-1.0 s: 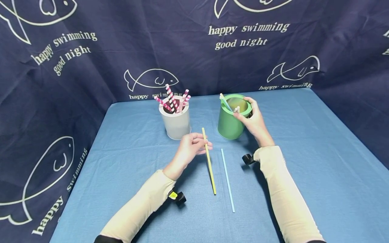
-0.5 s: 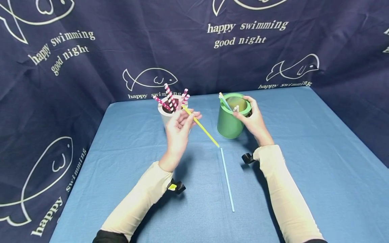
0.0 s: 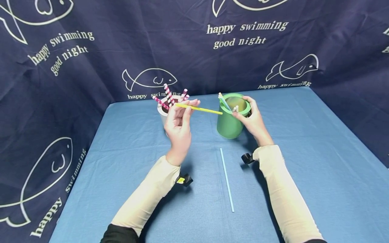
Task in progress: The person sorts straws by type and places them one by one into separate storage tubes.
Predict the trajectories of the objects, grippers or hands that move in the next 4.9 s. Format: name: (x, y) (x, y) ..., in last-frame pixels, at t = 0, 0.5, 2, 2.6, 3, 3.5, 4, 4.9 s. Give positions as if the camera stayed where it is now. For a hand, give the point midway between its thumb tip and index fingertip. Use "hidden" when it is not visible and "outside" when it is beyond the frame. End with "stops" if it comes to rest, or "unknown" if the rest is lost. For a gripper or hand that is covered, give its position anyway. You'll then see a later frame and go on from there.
yellow straw: (199, 109) (214, 104) (227, 105) stops
left hand: (193, 104) (211, 99) (228, 103) (222, 114) (224, 123) (223, 133) (226, 145) (230, 167)

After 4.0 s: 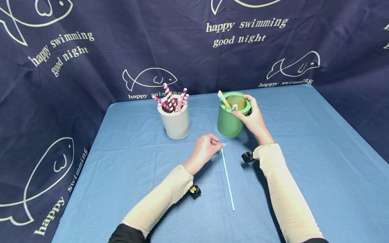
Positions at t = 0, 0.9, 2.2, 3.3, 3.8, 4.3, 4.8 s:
light blue straw: (227, 178) (227, 178) (216, 165) (206, 129) (199, 107) (212, 101) (222, 103)
left hand: (226, 144) (231, 165) (218, 153) (209, 122) (201, 105) (215, 99) (224, 99)

